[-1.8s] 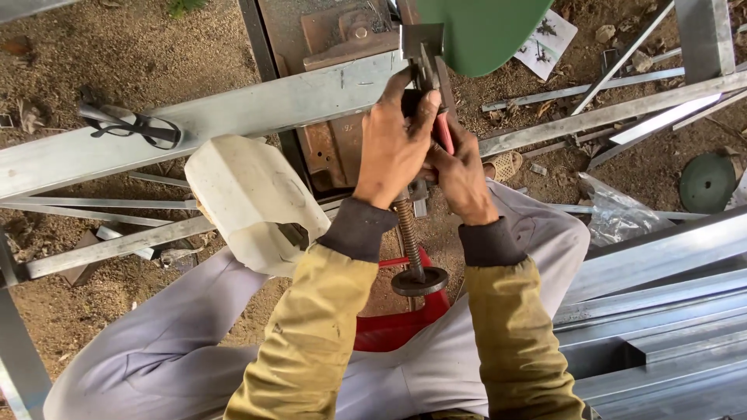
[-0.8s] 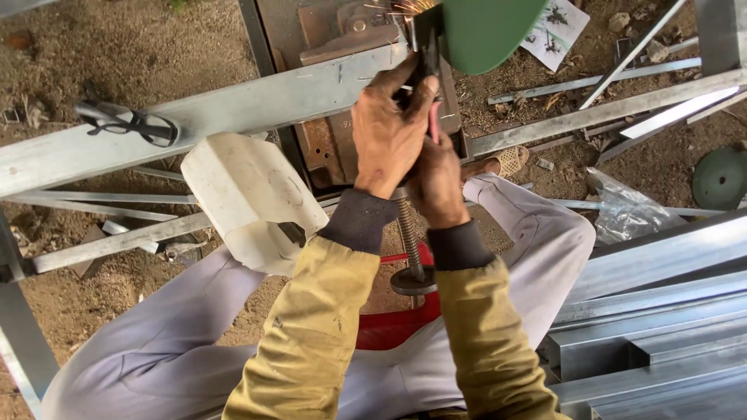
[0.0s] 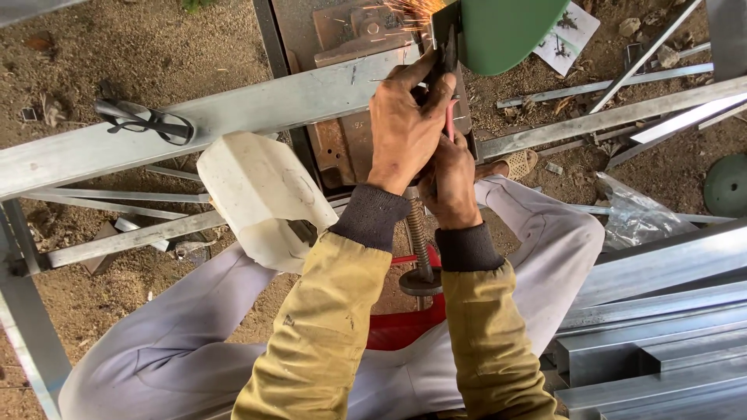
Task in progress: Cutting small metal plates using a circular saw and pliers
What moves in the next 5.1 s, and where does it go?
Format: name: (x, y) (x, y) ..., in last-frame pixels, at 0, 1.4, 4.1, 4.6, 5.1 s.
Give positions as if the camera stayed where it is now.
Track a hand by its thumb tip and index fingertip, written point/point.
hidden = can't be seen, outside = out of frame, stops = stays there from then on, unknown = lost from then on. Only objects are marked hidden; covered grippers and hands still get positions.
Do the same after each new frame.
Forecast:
red-handled pliers: (449, 96) (368, 227) outside stops
small metal plate: (445, 23) (328, 192) hidden hidden hidden
left hand: (451, 77)/(440, 52) (227, 91)/(229, 68) outside outside outside
right hand: (424, 137)/(428, 139) (368, 245)/(370, 237) outside outside outside

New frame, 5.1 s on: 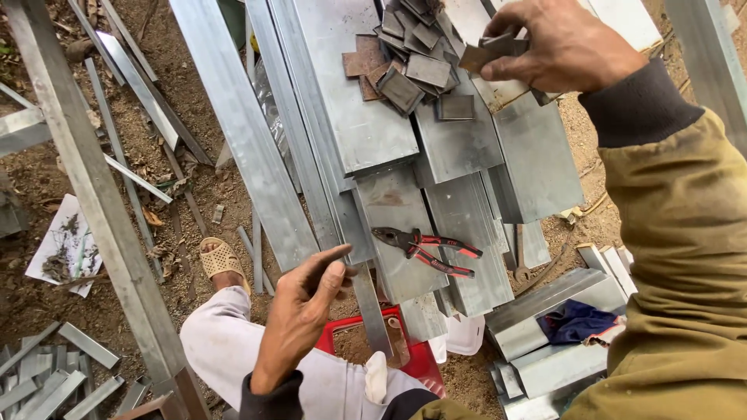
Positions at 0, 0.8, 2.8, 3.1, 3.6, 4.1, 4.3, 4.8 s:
small stack of metal plates: (493, 52) (321, 275) outside outside outside outside outside hidden
pile of small metal plates: (403, 64) (385, 68) (189, 353) outside outside outside outside outside
left hand: (341, 267)/(353, 247) (304, 256)/(323, 237) outside/(212, 403) outside outside outside outside outside
right hand: (487, 75)/(491, 40) (385, 95)/(372, 21) (229, 333)/(158, 297) outside outside outside outside outside

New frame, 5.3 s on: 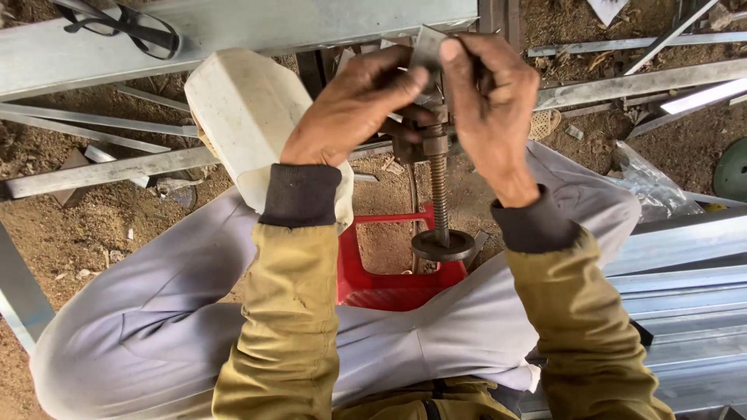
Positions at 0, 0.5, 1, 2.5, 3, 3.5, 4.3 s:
red-handled pliers: outside outside outside outside outside (611, 400) (564, 302)
small metal plate: (428, 52) (345, 32) (333, 54) hidden hidden (497, 2) outside
left hand: (422, 76)/(422, 74) (346, 45)/(349, 54) (338, 60)/(339, 62) (371, 77)/(354, 73) (396, 98)/(382, 70) (494, 21)/(491, 22) outside
right hand: (445, 54)/(441, 56) (604, 360)/(634, 383) (460, 165)/(470, 150) (558, 374)/(583, 379) outside unknown

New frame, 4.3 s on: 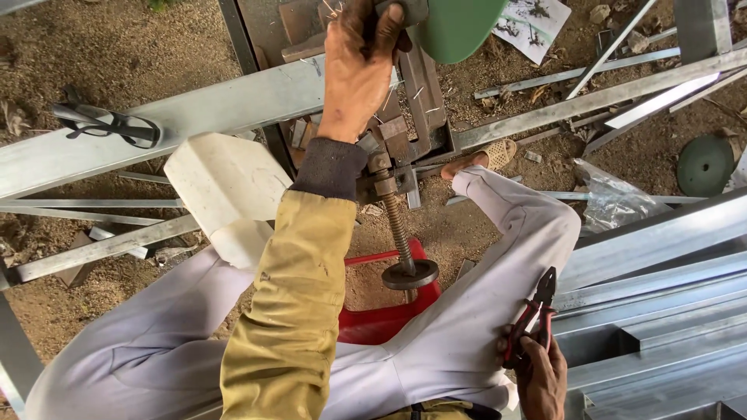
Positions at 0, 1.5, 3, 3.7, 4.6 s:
red-handled pliers: (535, 315) (530, 312) (529, 298) (490, 265) (495, 260)
small metal plate: (409, 12) (372, 27) (359, 93) hidden hidden
left hand: (400, 9)/(402, 17) (382, 48)/(375, 24) (354, 93)/(349, 97) (294, 180)/(286, 192) (396, 126)/(386, 124)
right hand: (525, 339)/(520, 331) (522, 332)/(519, 329) (514, 314)/(511, 315) (484, 279)/(470, 278) (485, 277)/(471, 275)

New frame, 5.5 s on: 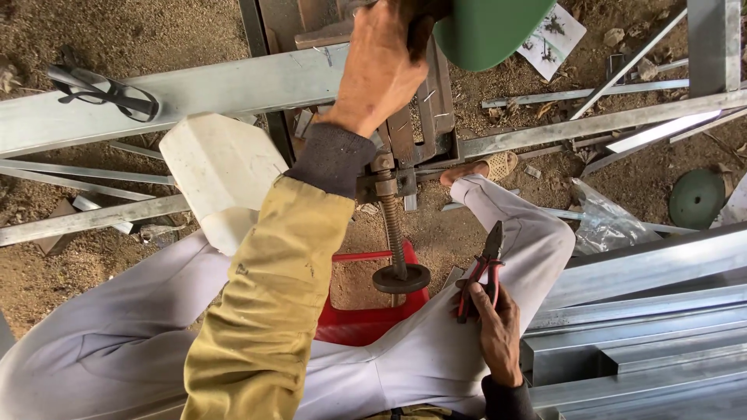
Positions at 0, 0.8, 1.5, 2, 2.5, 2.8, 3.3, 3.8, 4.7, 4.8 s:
small metal plate: (434, 9) (423, 41) (409, 9) (425, 30) (411, 58) (411, 22) (433, 61) (387, 39) (428, 8) (426, 9)
left hand: (417, 45)/(423, 19) (418, 41)/(431, 33) (416, 4)/(414, 4) (426, 37)/(424, 53) (410, 64)/(407, 64) (415, 40)/(408, 38) (432, 72)/(433, 71) (403, 53)/(389, 26) (416, 5)/(431, 18) (422, 16)/(436, 3)

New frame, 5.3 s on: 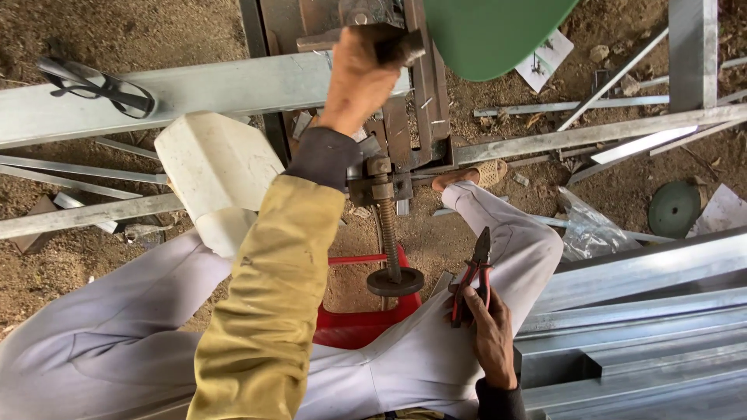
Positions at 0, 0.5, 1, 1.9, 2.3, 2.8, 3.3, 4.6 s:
small metal plate: (404, 48) (411, 70) hidden hidden hidden hidden hidden hidden
small metal plate: hidden hidden hidden (366, 139) (393, 67) (437, 23) (438, 7) (434, 21)
left hand: (416, 47)/(417, 55) (406, 91)/(406, 92) (280, 209)/(279, 230) (354, 133)/(361, 134) (387, 74)/(380, 68) (432, 20)/(434, 45) (437, 15)/(445, 8) (413, 51)/(423, 22)

